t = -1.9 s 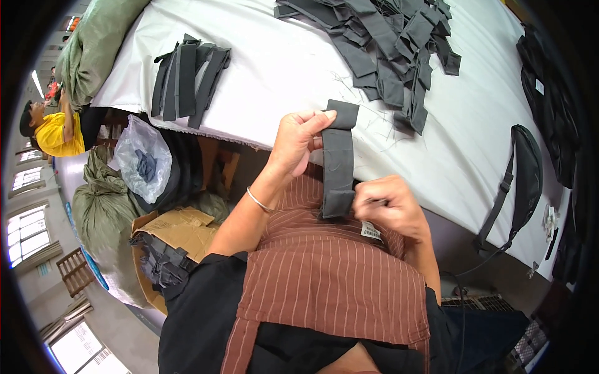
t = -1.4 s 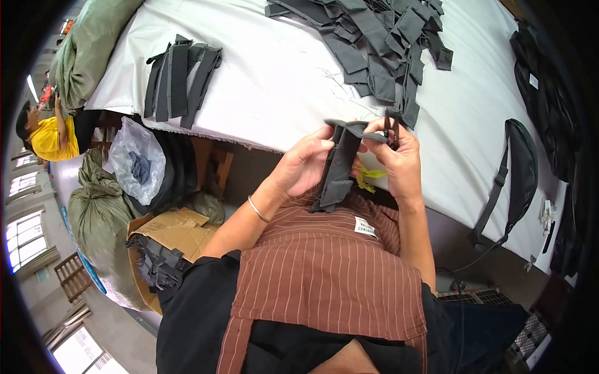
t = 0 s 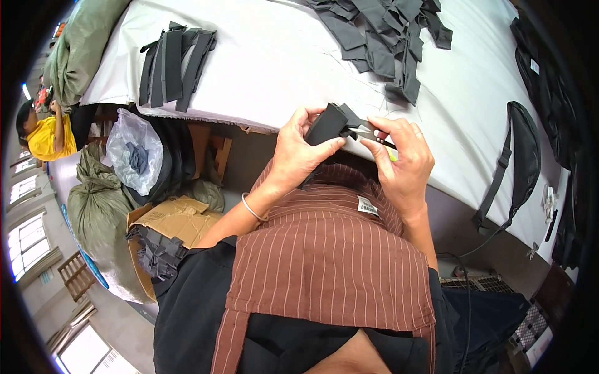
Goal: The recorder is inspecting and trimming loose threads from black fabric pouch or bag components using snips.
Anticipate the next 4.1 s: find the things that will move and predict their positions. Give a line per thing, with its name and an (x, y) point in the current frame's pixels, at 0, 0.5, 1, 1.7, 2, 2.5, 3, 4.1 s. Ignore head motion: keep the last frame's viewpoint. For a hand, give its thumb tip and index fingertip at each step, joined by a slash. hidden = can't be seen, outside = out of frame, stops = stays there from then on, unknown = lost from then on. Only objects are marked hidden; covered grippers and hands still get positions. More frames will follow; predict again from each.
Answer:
dark grey fabric strap piece: (329, 129) (332, 131) (327, 139) (341, 105) (325, 102) (321, 95) (311, 90) (307, 109)
thread snips with yellow-green ribbon: (374, 136) (392, 126) (377, 124) (386, 208) (349, 208) (356, 168) (356, 149) (361, 135)
left hand: (344, 141)/(329, 112) (341, 147)/(328, 116) (327, 140)/(329, 98) (324, 123)/(307, 74) (316, 93)/(324, 90) (298, 81)/(312, 77) (281, 79)/(297, 79) (320, 129)/(316, 104)
right hand: (365, 140)/(372, 121) (378, 131)/(386, 118) (352, 148)/(344, 130) (357, 177)/(354, 173) (341, 187)/(351, 182) (352, 160)/(347, 156) (356, 147)/(351, 145) (356, 136)/(358, 132)

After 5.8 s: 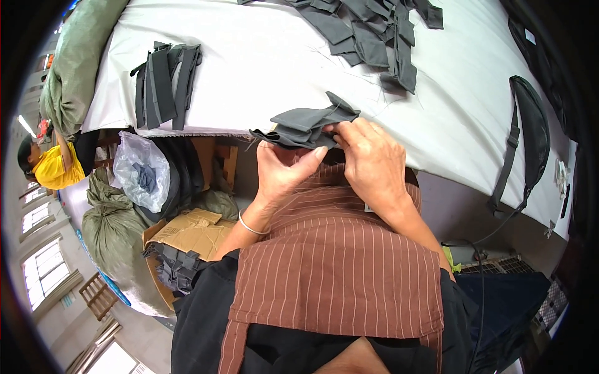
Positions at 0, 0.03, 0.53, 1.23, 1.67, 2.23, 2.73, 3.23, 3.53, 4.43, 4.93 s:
dark grey fabric strap piece: (305, 126) (305, 126) (303, 108) (331, 139) (331, 145) (329, 146) (328, 149) (323, 146) (320, 152) (323, 160) (317, 158)
thread snips with yellow-green ribbon: hidden hidden hidden (346, 105) (341, 107) (366, 95) (375, 96) (343, 159) (353, 169) (337, 149) (353, 149)
left hand: (323, 149)/(315, 125) (323, 148)/(315, 124) (311, 129)/(311, 104) (334, 118)/(322, 93) (336, 124)/(328, 100) (335, 128)/(333, 93) (336, 136)/(338, 93) (313, 132)/(328, 126) (324, 133)/(325, 128) (332, 163)/(338, 132) (319, 161)/(322, 128)
right hand: (340, 139)/(340, 133) (340, 138)/(341, 133) (349, 129)/(344, 122) (348, 113)/(350, 98) (347, 113)/(353, 103) (363, 99)/(367, 91) (370, 99)/(375, 91) (346, 157)/(342, 146) (350, 171)/(349, 157) (338, 149)/(341, 144) (355, 152)/(358, 145)

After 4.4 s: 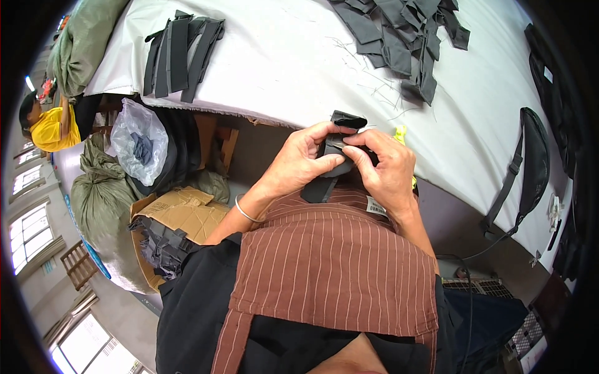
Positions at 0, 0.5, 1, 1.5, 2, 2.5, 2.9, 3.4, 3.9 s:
dark grey fabric strap piece: (332, 155) (327, 152) (325, 153) (327, 154) (361, 120) (366, 114) (370, 119) (368, 123) (358, 123)
thread snips with yellow-green ribbon: (348, 147) (364, 149) (361, 148) (370, 144) (425, 89) (390, 125) (397, 101) (393, 104) (399, 114)
left hand: (341, 159)/(351, 130) (328, 155)/(336, 124) (324, 154)/(335, 125) (328, 155)/(342, 126) (356, 130)/(361, 96) (356, 81)/(369, 87) (359, 91)/(365, 105) (361, 98)/(365, 111) (351, 92)/(355, 109)
right hand: (349, 146)/(353, 142) (365, 152)/(368, 146) (359, 149)/(361, 144) (359, 149)/(364, 139) (383, 94)/(381, 86) (387, 120)/(377, 96) (399, 111)/(405, 96) (403, 111)/(404, 103) (406, 124)/(408, 111)

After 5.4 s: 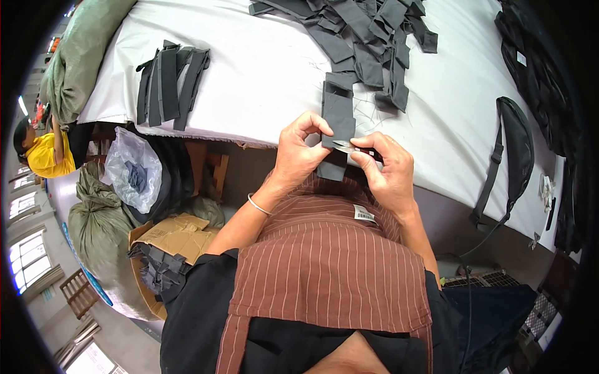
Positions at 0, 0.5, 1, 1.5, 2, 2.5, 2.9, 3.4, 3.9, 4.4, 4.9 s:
dark grey fabric strap piece: (337, 126) (337, 126) (339, 124) (342, 120) (340, 122) (341, 124) (339, 131) (349, 126) (346, 148) (333, 153) (335, 140)
thread snips with yellow-green ribbon: (354, 149) (353, 148) (376, 139) (356, 158) (380, 138) (359, 137) (345, 139) (413, 99) (390, 99) (353, 152) (373, 149)
left hand: (336, 145)/(326, 134) (336, 144)/(327, 135) (334, 145)/(328, 135) (324, 125)/(335, 122) (335, 136)/(335, 120) (335, 149)/(334, 135) (332, 154)/(334, 144) (324, 172)/(331, 158) (337, 138)/(335, 133) (311, 121)/(311, 146) (318, 105)/(320, 130)
right hand: (353, 153)/(358, 145) (351, 151)/(357, 146) (355, 143)/(357, 136) (351, 158)/(344, 147) (368, 139)/(372, 128) (353, 142)/(360, 134) (348, 143)/(355, 136) (391, 97)/(389, 101) (360, 100)/(368, 111) (352, 147)/(353, 137) (339, 146)/(351, 128)

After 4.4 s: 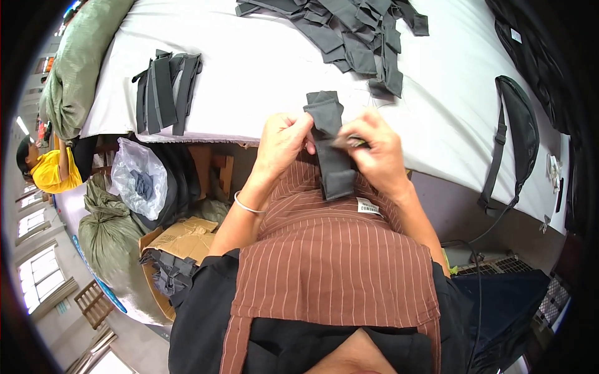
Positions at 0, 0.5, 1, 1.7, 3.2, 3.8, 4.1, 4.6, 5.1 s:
dark grey fabric strap piece: (330, 145) (329, 132) (328, 126) (325, 122) (341, 120) (343, 120) (343, 121) (342, 122) (339, 124)
thread snips with yellow-green ribbon: (350, 142) (370, 137) (384, 139) (370, 129) (371, 144) (369, 147) (369, 145) (366, 146) (358, 147)
left hand: (305, 115)/(307, 140) (310, 99)/(315, 123) (306, 96)/(317, 116) (334, 107)/(315, 79) (354, 122)/(338, 94) (354, 124)/(338, 95) (353, 123)/(339, 94) (353, 123)/(338, 95) (346, 118)/(334, 95)
right hand: (349, 137)/(348, 127) (335, 137)/(345, 118) (356, 132)/(369, 121) (345, 133)/(339, 124) (374, 150)/(377, 143) (374, 150)/(377, 143) (374, 150)/(378, 145) (371, 149)/(375, 144) (362, 151)/(367, 147)

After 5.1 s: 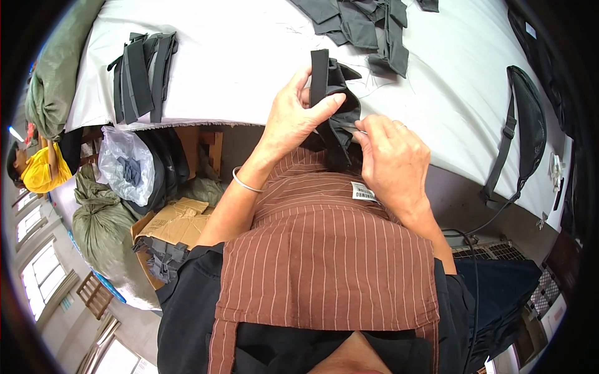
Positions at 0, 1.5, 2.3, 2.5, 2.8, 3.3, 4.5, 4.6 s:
dark grey fabric strap piece: (332, 105) (268, 122) (144, 70) stops
thread snips with yellow-green ribbon: (354, 130) (397, 103) (386, 125) (372, 139) (393, 75) (350, 21) (370, 65) (362, 70)
dark grey fabric strap piece: (394, 45) (394, 45) (365, 74) (331, 73) (310, 76) (310, 78) (321, 110) (320, 112)
left hand: (341, 97)/(327, 70) (282, 122)/(277, 85) (345, 55)/(360, 56) (330, 75)/(337, 70) (311, 80)/(322, 71) (304, 75)/(329, 69) (299, 93)/(329, 100) (300, 93)/(328, 100)
right hand: (358, 134)/(365, 130) (373, 114)/(381, 93) (361, 112)/(369, 107) (348, 138)/(349, 130) (377, 80)/(383, 61) (357, 28)/(356, 17) (365, 67)/(368, 58) (359, 70)/(360, 61)

